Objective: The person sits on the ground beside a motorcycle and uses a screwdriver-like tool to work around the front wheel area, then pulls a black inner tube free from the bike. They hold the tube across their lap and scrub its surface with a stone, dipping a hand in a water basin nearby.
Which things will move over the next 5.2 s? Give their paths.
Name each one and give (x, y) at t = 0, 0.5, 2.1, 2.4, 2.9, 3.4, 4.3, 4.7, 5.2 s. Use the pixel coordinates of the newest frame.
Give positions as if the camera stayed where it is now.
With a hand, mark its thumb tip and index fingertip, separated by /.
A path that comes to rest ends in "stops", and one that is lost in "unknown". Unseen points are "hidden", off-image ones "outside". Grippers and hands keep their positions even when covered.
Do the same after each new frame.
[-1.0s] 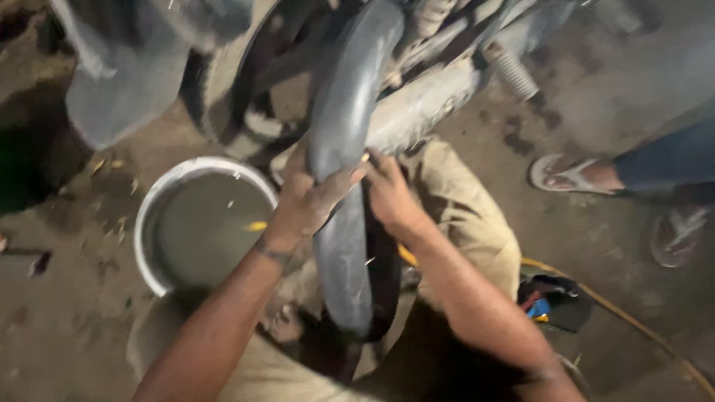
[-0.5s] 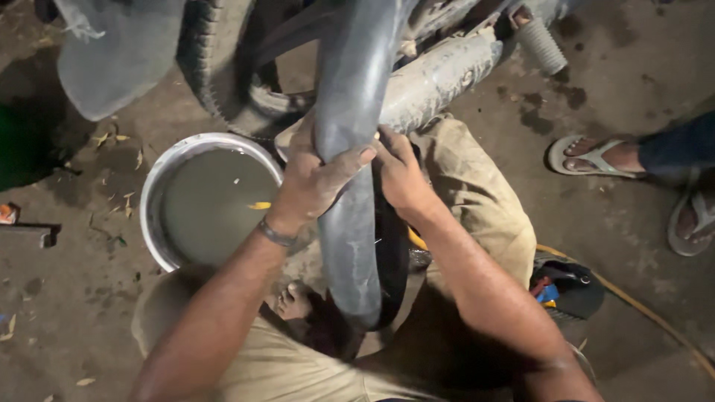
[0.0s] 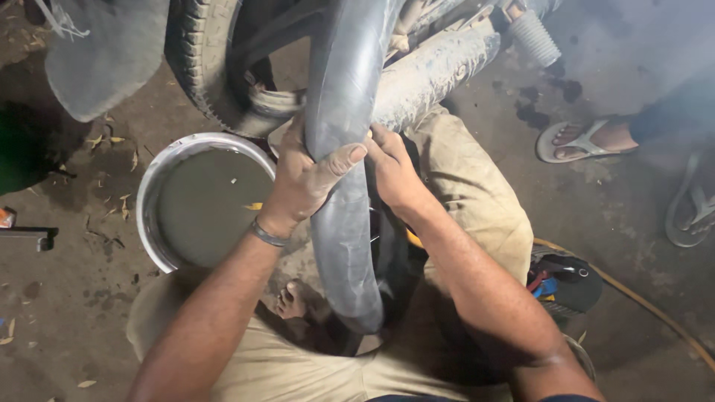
black rubber inner tube: (342, 156) (342, 160) (352, 209) (373, 199) (337, 224) (397, 254) (395, 280) (395, 276) (438, 269)
yellow air hose: (609, 280) (607, 280) (645, 290) stops
left hand: (360, 149)/(348, 116) (360, 152)/(349, 114) (358, 346)/(357, 294) (355, 332)/(374, 284) outside/(298, 222) (391, 269)/(369, 238) (388, 309)/(333, 228) (389, 311)/(327, 226) (410, 356)/(462, 318)
right hand: (365, 136)/(354, 127) (362, 137)/(344, 134) (300, 89)/(354, 8) (378, 365)/(437, 309) (411, 287)/(442, 242) (578, 223)/(606, 187) (539, 281)/(568, 247) (496, 309)/(533, 273) (486, 325)/(518, 299)

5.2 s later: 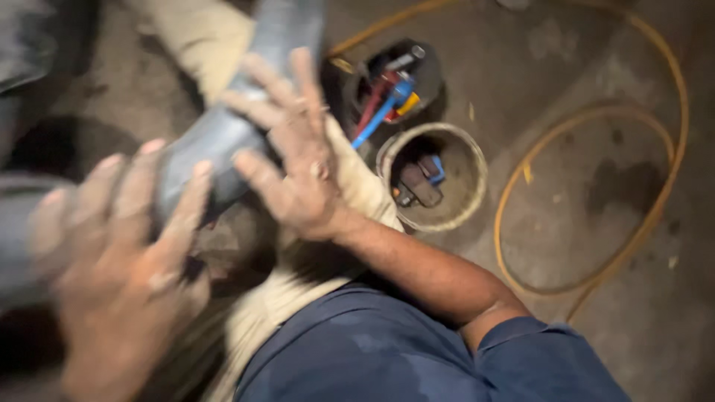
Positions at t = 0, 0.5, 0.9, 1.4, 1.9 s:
black rubber inner tube: (207, 151) (247, 149) (216, 182) outside outside
flat scrubbing stone: (420, 185) (413, 189) (438, 170) outside (173, 170)
left hand: (202, 256)/(213, 185) (200, 216)/(239, 177) (227, 236)/(218, 205) (40, 156)/(15, 84) (39, 129)/(55, 111)
right hand: (267, 171)/(262, 123) (413, 185)/(419, 179) (433, 188)/(444, 170) (117, 180)/outside (257, 194)/(200, 126)

